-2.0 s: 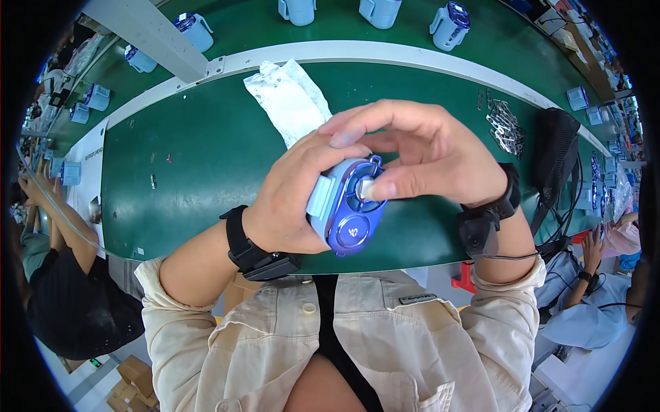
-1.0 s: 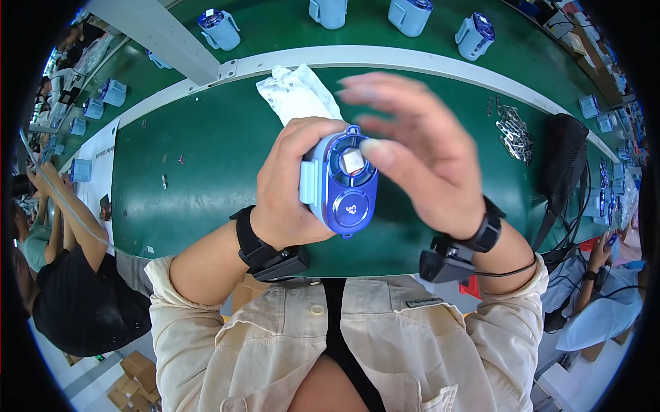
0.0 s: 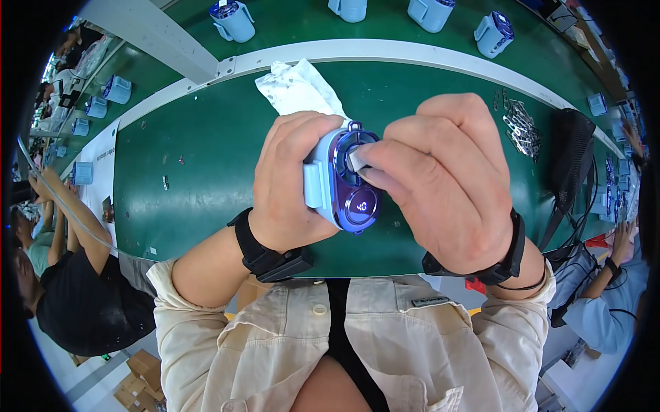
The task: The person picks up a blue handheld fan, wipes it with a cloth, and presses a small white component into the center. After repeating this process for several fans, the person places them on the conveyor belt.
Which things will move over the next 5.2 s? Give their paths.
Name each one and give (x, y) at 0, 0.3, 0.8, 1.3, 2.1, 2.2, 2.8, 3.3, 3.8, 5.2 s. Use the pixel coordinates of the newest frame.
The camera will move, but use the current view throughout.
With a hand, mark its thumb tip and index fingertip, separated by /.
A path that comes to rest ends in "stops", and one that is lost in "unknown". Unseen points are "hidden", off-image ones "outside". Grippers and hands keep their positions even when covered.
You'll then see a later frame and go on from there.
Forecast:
blue handheld fan: (343, 179) (344, 183) (340, 177) (349, 182) (348, 184) (350, 183) (338, 182) (351, 200) (351, 212) (507, 35)
left hand: (362, 181)/(340, 120) (364, 185)/(343, 122) (362, 184)/(335, 118) (362, 185)/(343, 122) (365, 189)/(346, 126) (365, 187)/(346, 124) (368, 200)/(342, 129) (372, 219)/(354, 146) (370, 220)/(356, 151) (365, 188)/(315, 98)
right hand: (387, 179)/(384, 146) (385, 180)/(384, 145) (388, 179)/(387, 143) (393, 177)/(388, 144) (385, 171)/(384, 144) (384, 171)/(382, 145) (387, 184)/(376, 139) (358, 184)/(326, 144) (374, 188)/(329, 167) (499, 18)/(487, 19)

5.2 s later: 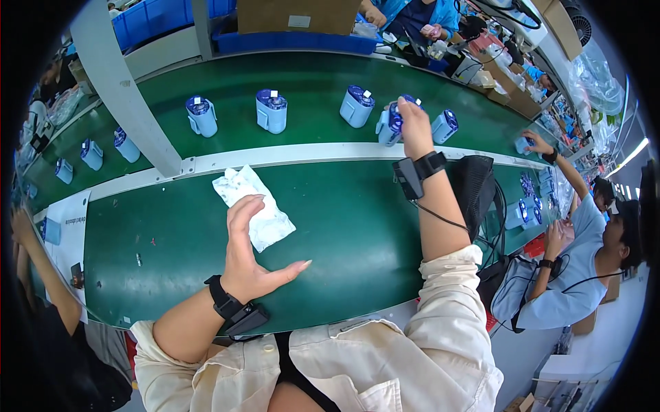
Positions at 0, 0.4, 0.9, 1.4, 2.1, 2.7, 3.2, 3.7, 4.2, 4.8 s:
blue handheld fan: (404, 113) (408, 109) (413, 103) (177, 226) (106, 240) (104, 248) stops
blue handheld fan: (357, 106) (357, 106) (357, 106) (357, 106) (203, 189) (166, 225) stops
blue handheld fan: (271, 111) (271, 111) (271, 111) (271, 111) (271, 111) (316, 109) (301, 256) (301, 271) (307, 263) (304, 258)
left hand: (297, 260)/(257, 199) (296, 252)/(259, 199) (294, 251)/(250, 188) (206, 236)/(161, 197) (121, 233)/(94, 237) (164, 238)/(101, 233) (322, 291)/(303, 179) (322, 296)/(309, 231) (325, 282)/(308, 226) (317, 263)/(297, 221)
right hand: (396, 101)/(387, 105) (394, 97)/(401, 88) (402, 113)/(427, 83) (350, 101)/(357, 57) (214, 193)/(182, 145) (309, 106)/(332, 68) (329, 274)/(296, 195) (336, 283)/(322, 259) (334, 262)/(332, 244) (323, 249)/(322, 234)

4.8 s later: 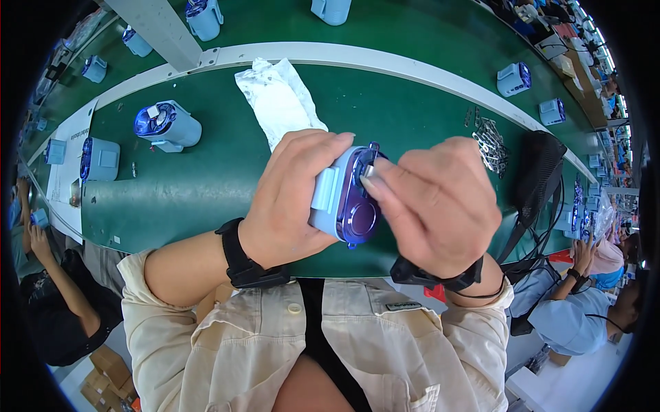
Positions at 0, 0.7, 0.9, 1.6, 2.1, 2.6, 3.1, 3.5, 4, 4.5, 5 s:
blue handheld fan: (346, 196) (349, 202) (354, 205) (354, 196) (413, 38) (525, 67) stops
blue handheld fan: (331, 8) (331, 8) (331, 8) (331, 8) (331, 8) (331, 8) (326, 188) (351, 224) (327, 198) (328, 186) (328, 207)
left hand: (358, 200)/(350, 139) (363, 215)/(353, 139) (359, 212)/(362, 144) (359, 209)/(356, 137) (356, 191)/(294, 98) (355, 178)/(296, 93) (357, 228)/(354, 106) (362, 245)/(376, 132) (350, 193)/(310, 99) (342, 181)/(302, 96) (345, 191)/(296, 103)
right hand: (376, 188)/(384, 166) (377, 191)/(357, 138) (367, 197)/(349, 138) (368, 182)/(347, 128) (400, 51)/(434, 15) (392, 8)/outside (370, 197)/(320, 98) (400, 218)/(399, 196) (375, 176)/(383, 163) (381, 184)/(390, 146) (357, 167)/(305, 138)

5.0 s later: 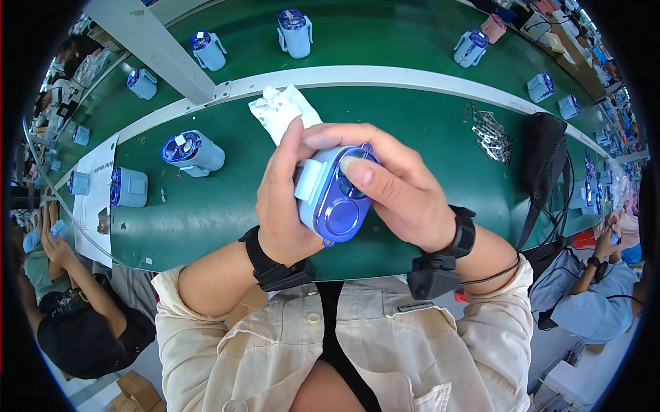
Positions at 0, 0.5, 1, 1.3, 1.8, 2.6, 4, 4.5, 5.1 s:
blue handheld fan: (335, 194) (341, 197) (347, 184) (373, 73) (483, 52) stops
blue handheld fan: (295, 33) (295, 33) (295, 33) (295, 33) (295, 33) (324, 185) (334, 166) (335, 167) (352, 163)
left hand: (357, 194)/(302, 119) (354, 196)/(307, 133) (364, 193)/(314, 121) (366, 183)/(300, 102) (369, 177)/(306, 103) (367, 212)/(331, 98) (354, 182)/(320, 127) (351, 181)/(314, 129) (359, 187)/(324, 129)
right hand: (357, 163)/(314, 147) (357, 181)/(313, 142) (362, 161)/(318, 135) (383, 51)/(363, 45) (409, 6)/outside (368, 217)/(310, 99) (384, 155)/(383, 132) (384, 165)/(375, 134) (390, 154)/(378, 133)

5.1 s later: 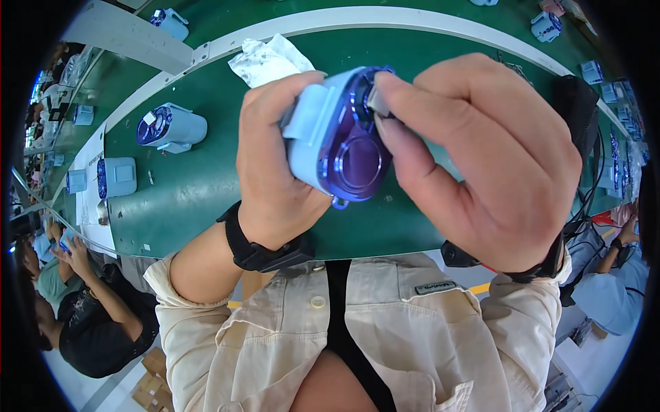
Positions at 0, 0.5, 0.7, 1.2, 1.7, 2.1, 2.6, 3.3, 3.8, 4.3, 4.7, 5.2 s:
blue handheld fan: (340, 134) (340, 141) (337, 134) (329, 127) (344, 145) (342, 166) (343, 165) (342, 178) (332, 170) (346, 171) (340, 170) (344, 212)
left hand: (366, 153)/(312, 83) (374, 161)/(308, 88) (364, 151)/(305, 88) (348, 142)/(297, 87) (378, 185)/(302, 86) (387, 192)/(343, 92) (378, 191)/(336, 86) (380, 205)/(358, 102) (380, 197)/(351, 108) (375, 191)/(358, 113) (374, 212)/(361, 114) (358, 272)/(388, 169)
right hand: (405, 115)/(386, 82) (377, 99)/(370, 87) (374, 98)/(370, 86) (362, 109)/(367, 90) (367, 110)/(298, 96) (345, 139)/(291, 106) (352, 120)/(299, 101) (356, 143)/(302, 112) (389, 158)/(374, 109) (391, 164)/(387, 128) (399, 169)/(390, 128) (424, 192)/(399, 163)

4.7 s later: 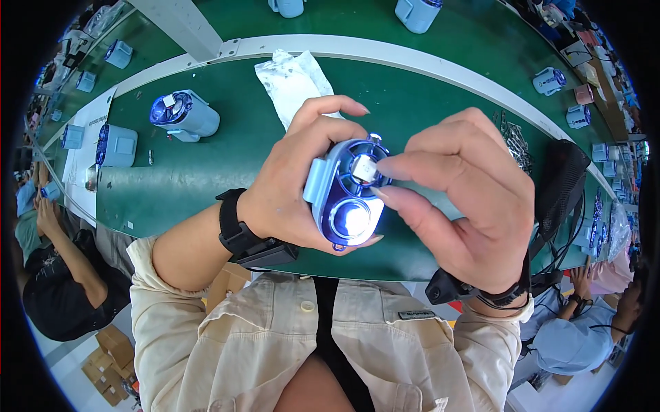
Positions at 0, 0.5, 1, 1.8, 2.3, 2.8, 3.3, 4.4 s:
blue handheld fan: (348, 193) (348, 229) (343, 255) (336, 246) (351, 186) (351, 186) (356, 193) (360, 169)
left hand: (362, 234)/(371, 145) (339, 285)/(384, 199) (324, 303)/(384, 232) (307, 306)/(379, 238) (366, 230)/(376, 134) (368, 221)/(369, 130) (370, 223)/(373, 141) (375, 227)/(380, 114)
right hand: (395, 200)/(397, 166) (413, 224)/(400, 197) (400, 252)/(384, 229) (419, 250)/(401, 225) (415, 196)/(405, 156) (344, 215)/(357, 105) (358, 196)/(358, 101) (381, 132)/(347, 105)

